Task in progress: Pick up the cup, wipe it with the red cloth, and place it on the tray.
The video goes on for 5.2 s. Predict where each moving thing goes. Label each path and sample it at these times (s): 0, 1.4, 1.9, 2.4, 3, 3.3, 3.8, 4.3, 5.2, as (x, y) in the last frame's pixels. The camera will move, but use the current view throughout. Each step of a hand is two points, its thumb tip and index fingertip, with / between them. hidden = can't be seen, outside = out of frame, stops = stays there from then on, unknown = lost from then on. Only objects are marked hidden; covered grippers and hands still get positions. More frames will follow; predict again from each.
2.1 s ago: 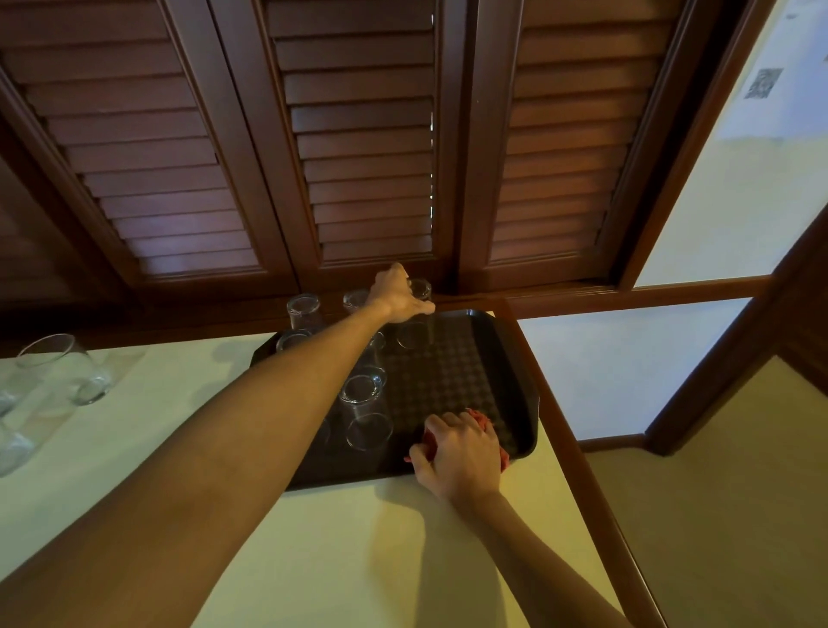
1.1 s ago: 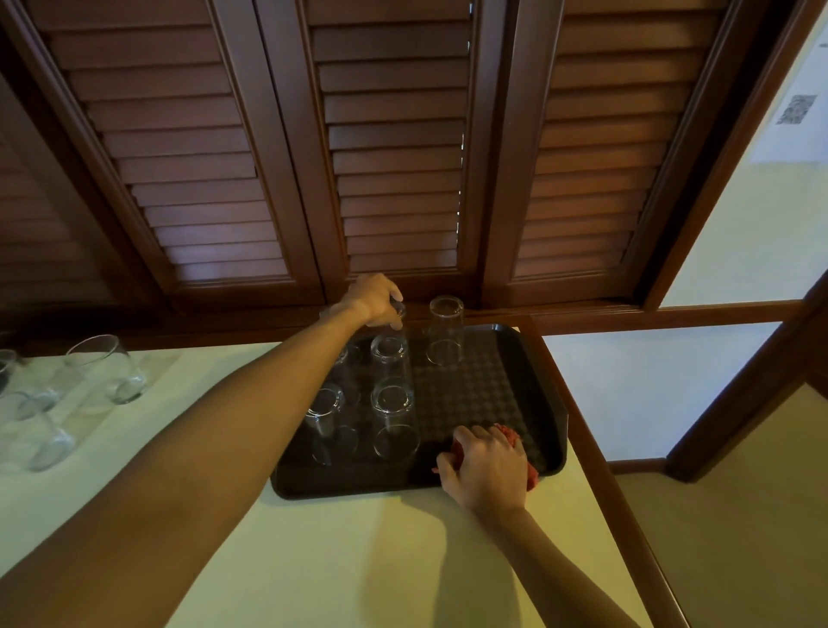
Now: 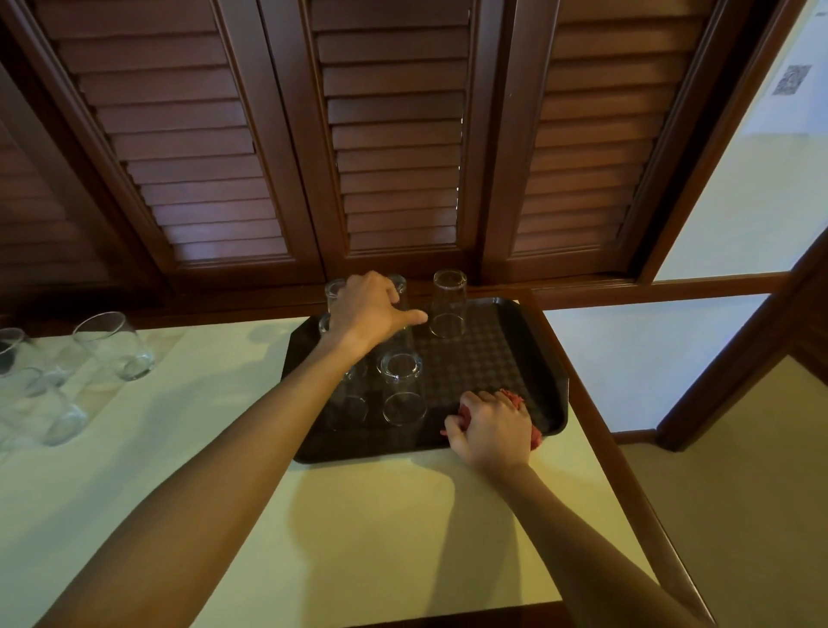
red cloth: (510, 407) (508, 405) (509, 405) (343, 460) (125, 522) (127, 507) outside outside outside
clear drinking glass: (40, 407) (40, 407) (40, 407) (40, 407) (40, 407) (46, 395) outside outside outside
left hand: (427, 317)/(397, 306) (450, 297)/(458, 265) (453, 293)/(444, 258) (267, 305)/(259, 321) (55, 409)/outside (46, 404)/(4, 397) outside outside outside
right hand: (448, 409)/(458, 411) (448, 409)/(457, 410) (448, 410)/(457, 411) (333, 436)/(335, 454) (146, 475)/(122, 493) (154, 453)/(134, 462) outside outside outside

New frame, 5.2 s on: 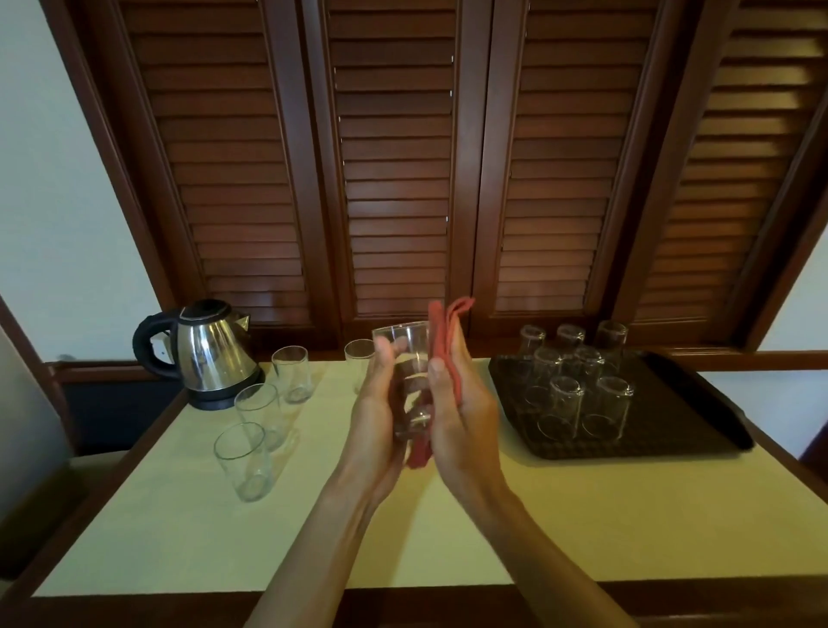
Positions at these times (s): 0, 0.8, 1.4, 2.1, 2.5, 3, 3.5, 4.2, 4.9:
red cloth: (441, 363) (420, 376) (441, 405) (452, 362) (441, 385) (436, 400) (446, 378) (412, 368) (433, 395)
clear drinking glass: (406, 377) (399, 355) (412, 342) (421, 375) (410, 361) (440, 346) (421, 357) (398, 330) (408, 343)
left hand: (381, 339)/(430, 337) (386, 330)/(417, 332) (401, 320)/(427, 317) (400, 345)/(436, 333) (431, 347)/(423, 313) (416, 323)/(423, 313) (387, 324)/(421, 315) (395, 320)/(422, 322) (421, 337)/(425, 319)
right hand: (429, 360)/(446, 314) (413, 402)/(427, 345) (435, 406)/(449, 348) (451, 343)/(469, 299) (449, 355)/(449, 315) (453, 353)/(452, 318) (453, 348)/(463, 307) (407, 381)/(417, 327) (440, 357)/(450, 314)

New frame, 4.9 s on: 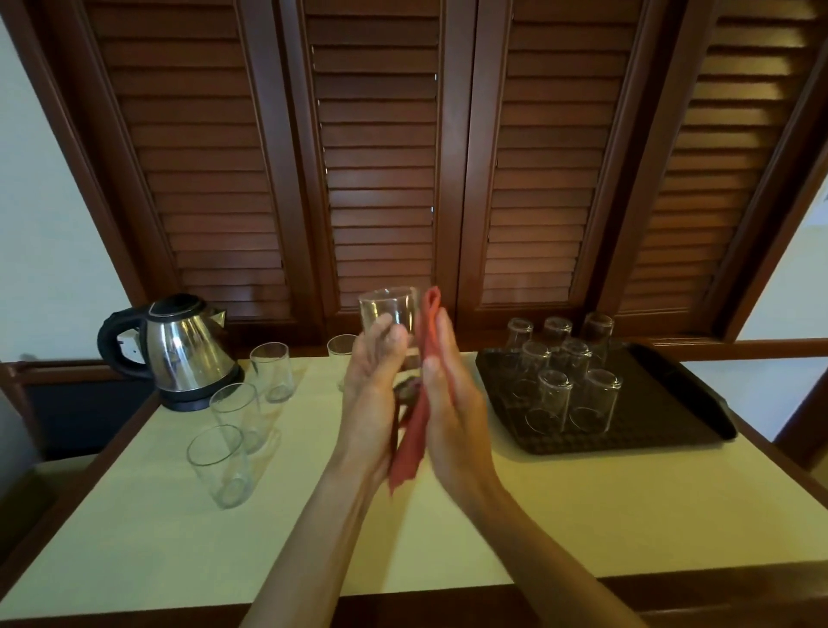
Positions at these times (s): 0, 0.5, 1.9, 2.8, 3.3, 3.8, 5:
red cloth: (420, 395) (409, 374) (431, 386) (426, 394) (395, 382) (434, 394) (433, 399)
clear drinking glass: (393, 339) (391, 339) (408, 365) (399, 360) (389, 348) (410, 381) (408, 375)
left hand: (407, 334)/(410, 314) (376, 319)/(413, 316) (386, 344)/(421, 331) (381, 329)/(428, 324) (372, 329)/(418, 334) (382, 350)/(434, 353) (397, 350)/(426, 337)
right hand: (428, 355)/(437, 309) (413, 364)/(427, 312) (436, 348)/(449, 304) (429, 357)/(440, 312) (392, 409)/(398, 346) (441, 350)/(454, 306) (436, 358)/(444, 312)

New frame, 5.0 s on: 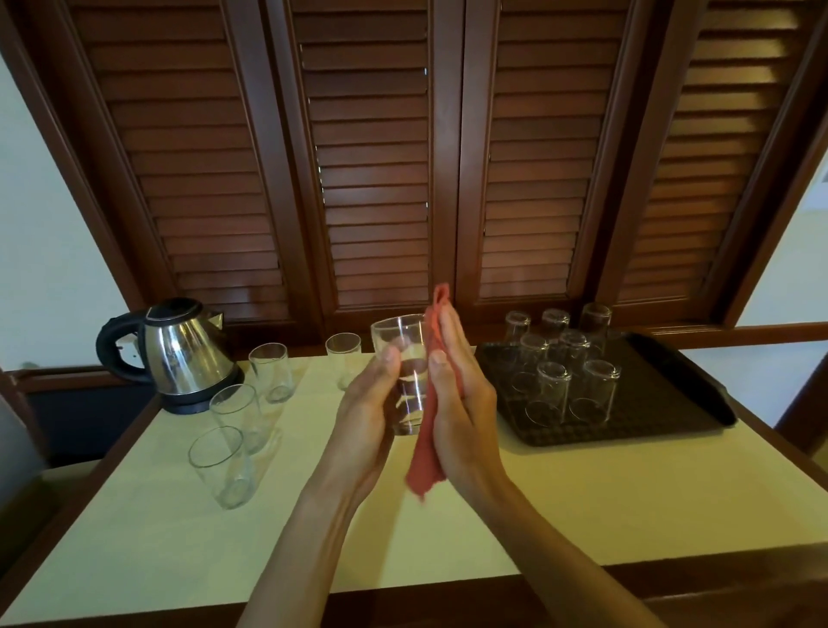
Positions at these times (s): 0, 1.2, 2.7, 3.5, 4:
red cloth: (430, 395) (436, 426) (441, 391) (412, 448) (422, 436)
clear drinking glass: (404, 372) (411, 364) (413, 358) (419, 363) (404, 383)
left hand: (391, 346)/(421, 333) (435, 385)/(387, 343) (411, 341)/(425, 327) (419, 349)/(427, 363) (395, 361)/(420, 373)
right hand: (431, 354)/(438, 308) (476, 363)/(433, 354) (445, 335)/(448, 296) (405, 435)/(403, 379) (423, 418)/(428, 388)

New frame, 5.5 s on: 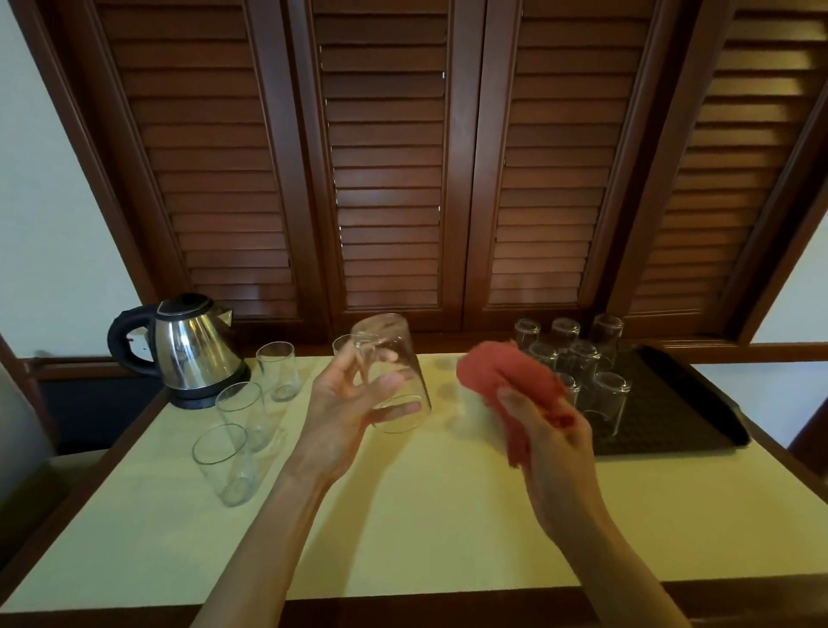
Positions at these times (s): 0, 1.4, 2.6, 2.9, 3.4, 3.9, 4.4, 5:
red cloth: (507, 382) (691, 419) (674, 451) (677, 451) (612, 451) (456, 468) (446, 445) (437, 334)
clear drinking glass: (391, 372) (593, 374) (630, 370) stops
clear drinking glass: (344, 350) (344, 350) (344, 350) (344, 350) (344, 350) (344, 350) (355, 360) (422, 280)
left hand: (408, 380)/(393, 342) (612, 382)/(587, 343) (649, 375)/(616, 349) (657, 375)/(613, 343) (511, 323)/(509, 324) (376, 365)/(318, 348) (371, 363)/(340, 356) (419, 261)/(454, 272)
right hand: (501, 395)/(499, 372) (660, 398)/(678, 405) (665, 458)/(665, 434) (668, 459)/(669, 434) (601, 455)/(611, 432) (455, 465)/(455, 453) (442, 440)/(448, 424) (406, 339)/(419, 270)

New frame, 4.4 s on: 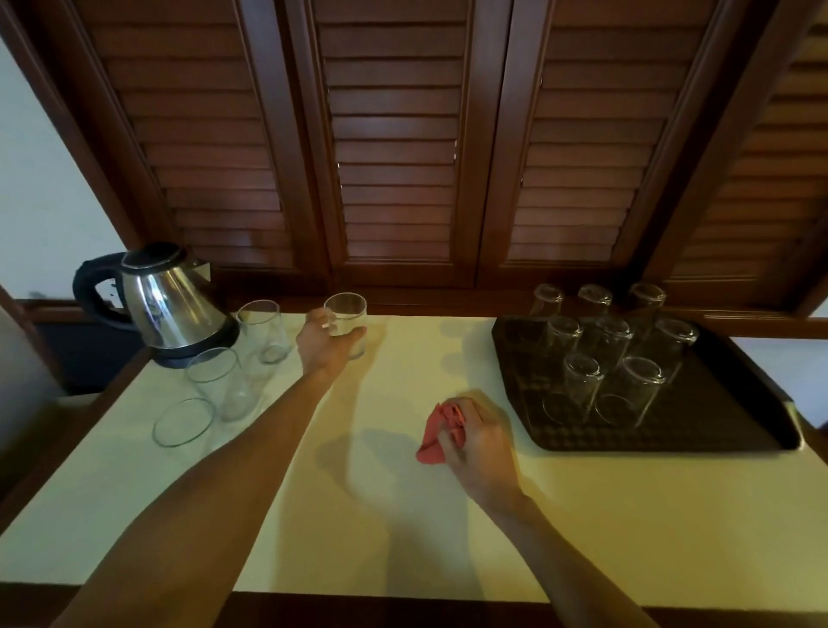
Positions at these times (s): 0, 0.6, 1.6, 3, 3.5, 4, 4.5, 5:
red cloth: (441, 431) (415, 341) (505, 342) (455, 342) (422, 332) (465, 283) (467, 333) (464, 286)
clear drinking glass: (347, 325) (406, 253) (432, 329) (393, 313) (381, 314) (422, 327) (417, 317) (422, 335)
left hand: (364, 330)/(331, 319) (400, 227)/(450, 244) (393, 279)/(475, 294) (360, 258)/(410, 273) (328, 274)/(418, 280) (373, 290)/(436, 287) (393, 272)/(436, 275) (399, 291)/(453, 286)
right hand: (437, 426)/(445, 408) (371, 346)/(392, 247) (483, 310)/(477, 282) (444, 339)/(449, 288) (416, 320)/(412, 296) (458, 272)/(461, 246) (455, 320)/(455, 294) (458, 280)/(451, 254)

